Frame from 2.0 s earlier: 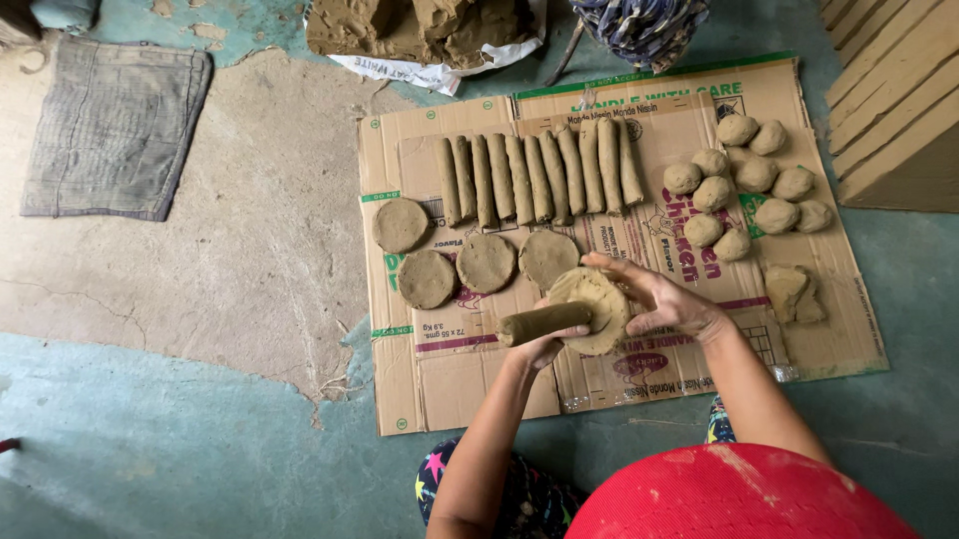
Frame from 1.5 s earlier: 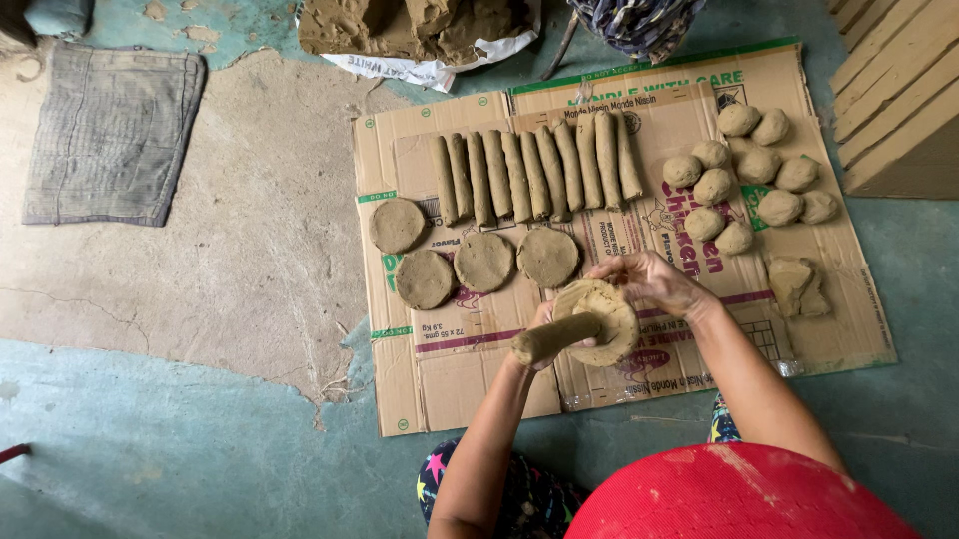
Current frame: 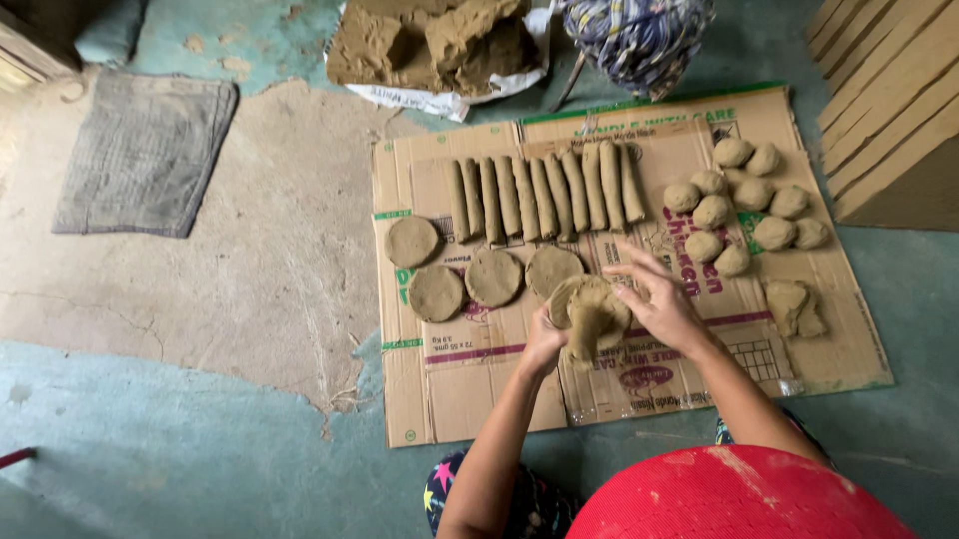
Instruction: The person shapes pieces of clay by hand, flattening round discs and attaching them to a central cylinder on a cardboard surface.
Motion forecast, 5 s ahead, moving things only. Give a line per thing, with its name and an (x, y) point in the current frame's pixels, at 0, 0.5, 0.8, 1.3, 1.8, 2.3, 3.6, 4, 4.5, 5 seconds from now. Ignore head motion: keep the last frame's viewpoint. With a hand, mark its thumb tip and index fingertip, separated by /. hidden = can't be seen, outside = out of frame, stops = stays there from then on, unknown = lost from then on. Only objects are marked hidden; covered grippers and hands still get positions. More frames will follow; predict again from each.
mushroom-shaped clay piece (disc with stem): (587, 314) (577, 304) (573, 306) (583, 316) (575, 305) (579, 308) (602, 312) (605, 318) (602, 321) (606, 328)
left hand: (588, 325)/(581, 289) (583, 324)/(562, 284) (580, 318)/(553, 278) (585, 314)/(564, 278) (580, 318)/(575, 298) (580, 320)/(577, 301) (611, 338)/(593, 290) (611, 336)/(587, 290) (608, 339)/(581, 289) (612, 348)/(598, 301)
right hand: (613, 288)/(605, 268) (612, 301)/(610, 274) (629, 287)/(620, 275) (609, 331)/(596, 324) (615, 332)/(630, 274) (619, 334)/(615, 289) (623, 296)/(630, 264) (616, 303)/(619, 274) (624, 296)/(633, 264) (611, 293)/(607, 260)

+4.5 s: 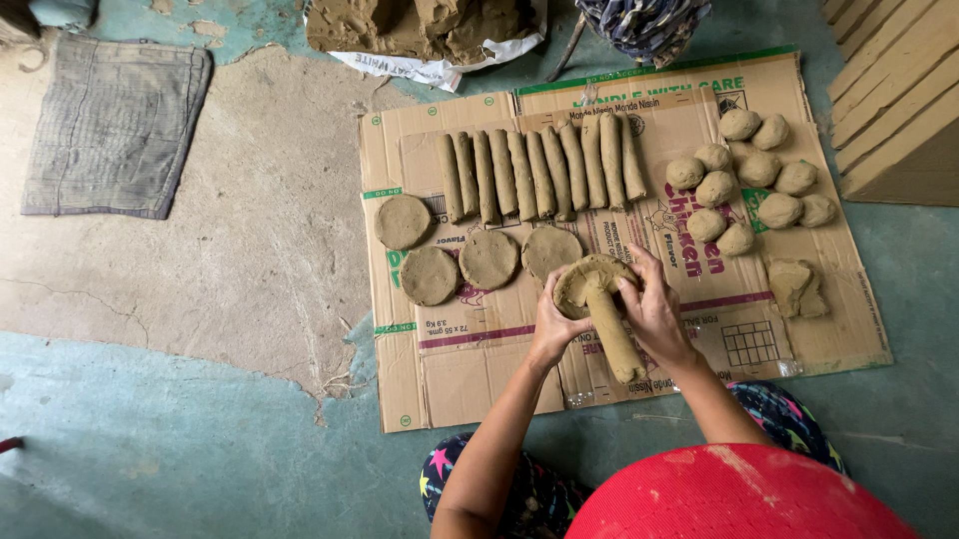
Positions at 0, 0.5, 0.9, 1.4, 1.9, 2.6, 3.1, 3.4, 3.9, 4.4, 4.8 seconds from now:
mushroom-shaped clay piece (disc with stem): (599, 301) (603, 308) (592, 296) (593, 297) (604, 322) (589, 310) (581, 299) (574, 274) (608, 276) (600, 258) (572, 271)
left hand: (605, 319)/(578, 268) (609, 329)/(595, 280) (600, 313)/(575, 268) (601, 314)/(575, 273) (599, 329)/(606, 290) (587, 330)/(581, 290) (580, 315)/(582, 294) (584, 292)/(555, 250) (593, 289)/(588, 243) (601, 299)/(604, 268) (580, 290)/(585, 275)
right hand: (623, 275)/(632, 242) (609, 272)/(606, 238) (620, 276)/(626, 251) (609, 281)/(629, 246) (661, 321)/(598, 274) (629, 300)/(623, 280) (621, 290)/(619, 278) (629, 285)/(616, 287) (609, 322)/(609, 292) (606, 303)/(609, 270) (574, 317)/(593, 266)

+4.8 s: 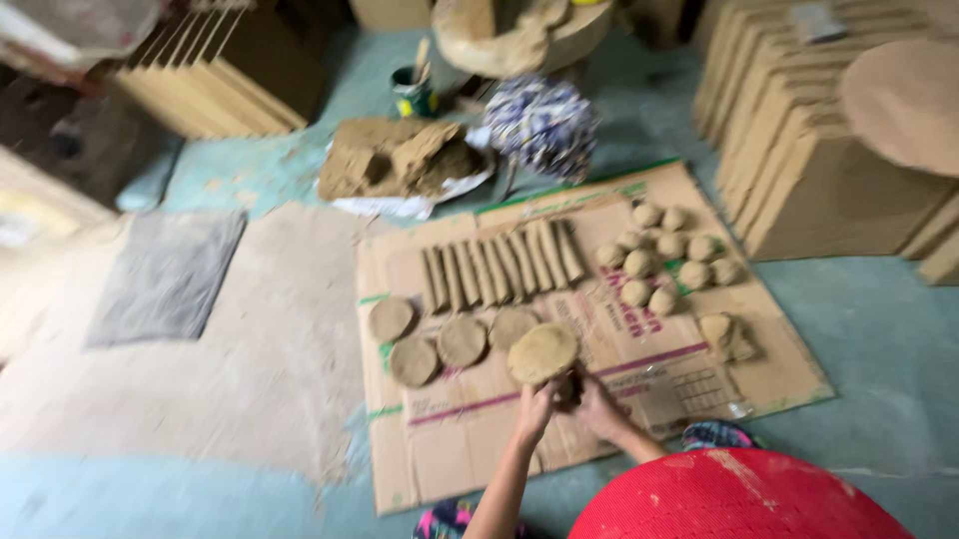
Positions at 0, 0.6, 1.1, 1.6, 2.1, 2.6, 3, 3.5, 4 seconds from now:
mushroom-shaped clay piece (disc with stem): (545, 358) (553, 409) (567, 421) (583, 425) (575, 420) (574, 419) (568, 425) (567, 426) (574, 434)
left hand: (557, 376)/(561, 362) (576, 416)/(551, 376) (582, 429)/(569, 395) (600, 423)/(582, 388) (590, 424)/(568, 383) (583, 415)/(569, 380) (579, 422)/(566, 390) (575, 418)/(565, 391) (590, 433)/(572, 393)
right hand: (551, 400)/(560, 351) (556, 445)/(548, 381) (582, 470)/(582, 406) (601, 433)/(589, 411) (585, 473)/(579, 407) (590, 431)/(578, 414) (579, 471)/(575, 414) (582, 445)/(571, 418) (592, 446)/(578, 427)

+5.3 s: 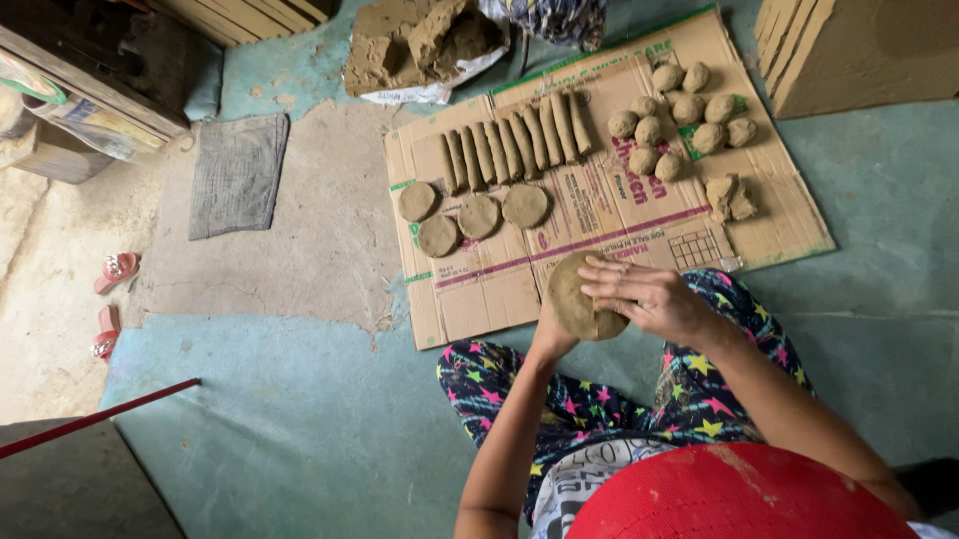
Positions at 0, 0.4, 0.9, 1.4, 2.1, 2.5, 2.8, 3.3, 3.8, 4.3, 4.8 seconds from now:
mushroom-shaped clay piece (disc with stem): (586, 295) (580, 278) (582, 282) (577, 282) (579, 285) (577, 284) (575, 273) (568, 265) (565, 254) stops
left hand: (605, 311)/(590, 268) (594, 288)/(581, 261) (601, 291)/(594, 262) (593, 283)/(583, 257) (600, 288)/(594, 258) (599, 288)/(590, 254) (598, 280)/(590, 251) (587, 267)/(579, 241) (586, 258)/(579, 237) stops
right hand: (601, 308)/(587, 293) (586, 316)/(587, 257) (593, 284)/(582, 269) (586, 286)/(578, 263) (587, 287)/(574, 266) (584, 289)/(575, 260) (573, 306)/(581, 238) (566, 281)/(576, 227) (562, 259)/(569, 220) stops

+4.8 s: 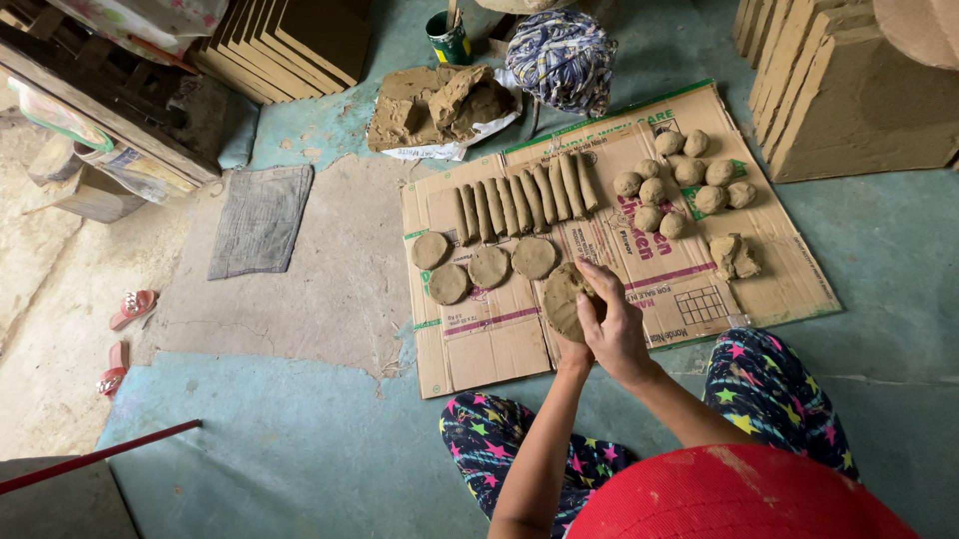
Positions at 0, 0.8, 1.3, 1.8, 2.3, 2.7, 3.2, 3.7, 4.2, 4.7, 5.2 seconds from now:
mushroom-shaped clay piece (disc with stem): (577, 301) (602, 323) (611, 323) (619, 322) (622, 323) (605, 314) (604, 317) (603, 316) (602, 317) (582, 301) (577, 297)
left hand: (591, 301)/(588, 286) (632, 342)/(628, 305) (634, 337)/(628, 292) (644, 343)/(644, 298) (642, 341)/(643, 294) (621, 317)/(614, 300) (621, 318)/(612, 302) (621, 320)/(616, 300) (617, 322)/(611, 304) (590, 312)/(588, 276) (585, 294)/(584, 270)
right hand: (579, 295)/(586, 261) (611, 348)/(590, 283) (619, 350)/(591, 292) (633, 348)/(600, 307) (638, 358)/(610, 330) (601, 354)/(585, 273) (599, 280)/(591, 274) (592, 306)/(600, 260) (605, 285)/(617, 247) (632, 275)/(597, 260) (598, 339)/(607, 261)

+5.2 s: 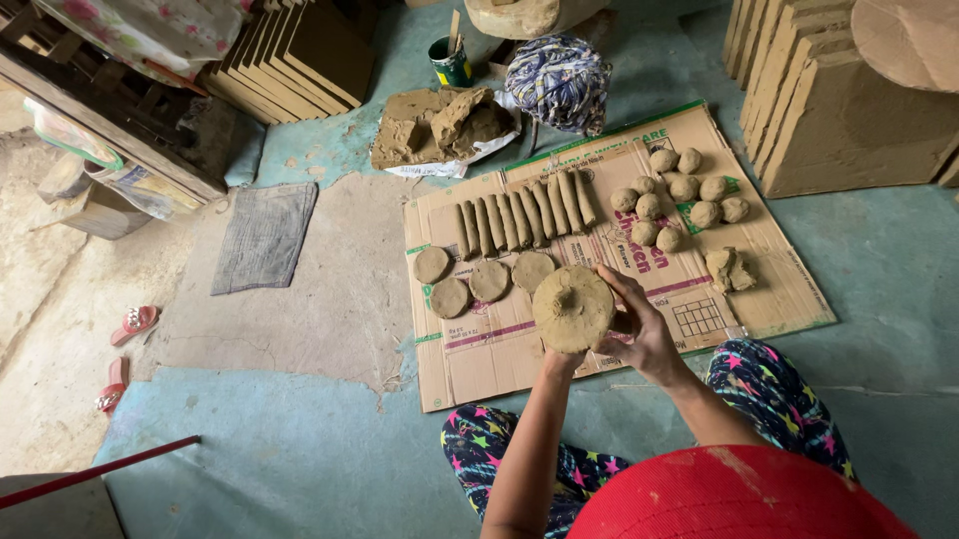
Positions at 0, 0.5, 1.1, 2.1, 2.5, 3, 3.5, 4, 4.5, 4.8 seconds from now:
mushroom-shaped clay piece (disc with stem): (574, 308) (586, 315) (595, 319) (605, 325) (601, 320) (607, 315) (617, 320) (618, 320) (595, 322) (608, 335)
small pinch of clay: hidden hidden hidden hidden hidden hidden hidden (641, 303) (650, 303) (619, 312)
left hand: (581, 306)/(580, 283) (606, 325)/(590, 294) (625, 335)/(610, 293) (644, 344)/(637, 297) (635, 330)/(625, 292) (628, 314)/(609, 287) (622, 349)/(618, 311) (626, 349)/(628, 323) (578, 313)/(608, 312) (592, 321)/(633, 332)
right hand: (595, 348)/(602, 272) (608, 331)/(619, 285) (606, 340)/(617, 278) (607, 349)/(598, 282) (605, 338)/(613, 280) (611, 319)/(617, 296) (620, 311)/(624, 284) (631, 310)/(638, 294) (646, 311)/(637, 293) (618, 324)/(628, 304)

